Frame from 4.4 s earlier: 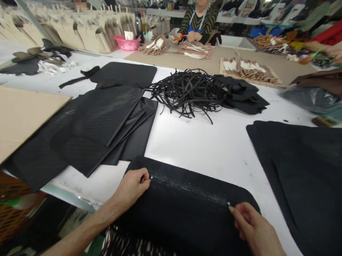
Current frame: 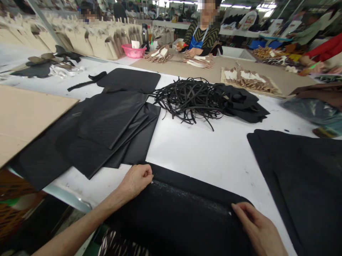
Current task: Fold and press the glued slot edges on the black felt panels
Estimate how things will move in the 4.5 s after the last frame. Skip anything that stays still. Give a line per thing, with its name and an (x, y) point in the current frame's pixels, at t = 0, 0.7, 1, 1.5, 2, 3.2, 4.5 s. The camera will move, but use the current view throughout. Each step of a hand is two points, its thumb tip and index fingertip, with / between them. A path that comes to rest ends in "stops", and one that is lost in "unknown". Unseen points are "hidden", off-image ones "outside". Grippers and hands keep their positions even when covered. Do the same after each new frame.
thin black strip: (191, 191) (187, 190) (187, 191) (189, 190) (191, 191) (198, 195) hidden
left hand: (150, 176)/(149, 180) (151, 177)/(153, 176) (145, 184)/(156, 180) (150, 191)/(171, 183) (157, 189)/(183, 186) (168, 200)/(183, 190) (164, 223)/(184, 218)
right hand: (234, 206)/(235, 216) (237, 206)/(240, 218) (238, 207)/(243, 220) (236, 207)/(242, 220) (240, 209)/(238, 210) (229, 224)/(217, 203) (196, 189)/(198, 188)

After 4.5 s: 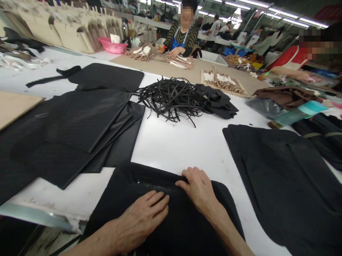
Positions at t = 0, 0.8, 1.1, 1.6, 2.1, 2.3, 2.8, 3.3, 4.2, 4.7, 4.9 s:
black felt panel with slot: (171, 215) (177, 233) (166, 221) (173, 218) (169, 218) (164, 218) (163, 217) (166, 218) (171, 214) (172, 218) (171, 220)
left hand: (152, 219)/(171, 210) (185, 205)/(193, 201) (191, 201)/(196, 204) (158, 194)/(161, 198) (146, 189)/(152, 191) (147, 187)/(152, 190) (146, 197)/(153, 193) (148, 203)/(157, 191) (149, 200)/(173, 193) (155, 203)/(169, 195) (145, 206)/(158, 192)
right hand: (181, 182)/(183, 181) (213, 185)/(209, 191) (205, 189)/(198, 179) (200, 202)/(196, 205) (182, 197)/(177, 200) (167, 194)/(163, 196) (166, 198)/(162, 194) (171, 203)/(165, 193) (221, 214)/(210, 202) (218, 218)/(207, 200) (223, 218)/(209, 202)

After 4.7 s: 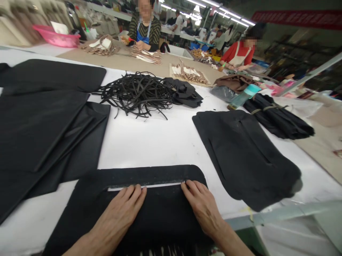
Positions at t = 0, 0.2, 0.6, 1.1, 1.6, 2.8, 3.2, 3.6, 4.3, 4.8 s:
black felt panel with slot: (147, 212) (148, 214) (142, 214) (138, 218) (135, 216) (136, 212) (141, 209) (138, 210) (140, 210) (142, 209)
left hand: (129, 203)/(145, 191) (119, 210)/(133, 192) (97, 214)/(113, 196) (91, 212)/(110, 195) (94, 207)/(109, 196) (109, 185)/(116, 186) (110, 183)/(114, 188) (110, 183)/(116, 186) (114, 186)/(119, 186) (118, 201)/(127, 183)
right hand: (192, 196)/(181, 184) (195, 195)/(183, 185) (194, 195)/(182, 185) (164, 199)/(154, 190) (152, 196)/(144, 197) (135, 183)/(130, 182) (157, 180)/(156, 185) (159, 177)/(158, 185) (160, 174)/(160, 181) (162, 174)/(161, 181)

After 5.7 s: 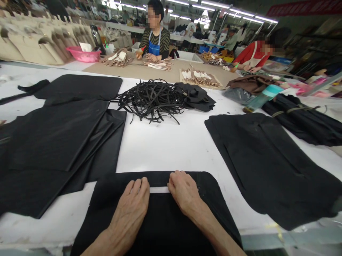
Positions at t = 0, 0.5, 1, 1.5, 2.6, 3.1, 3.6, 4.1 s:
left hand: (140, 199)/(149, 184) (153, 200)/(162, 186) (155, 200)/(165, 185) (168, 195)/(189, 184) (160, 220)/(169, 190) (118, 220)/(130, 202) (117, 222)/(129, 204) (114, 223)/(131, 205)
right hand: (172, 180)/(171, 185) (186, 184)/(185, 188) (192, 181)/(191, 185) (194, 184)/(195, 183) (206, 178)/(208, 183) (132, 187)/(131, 192) (129, 186)/(132, 186) unknown

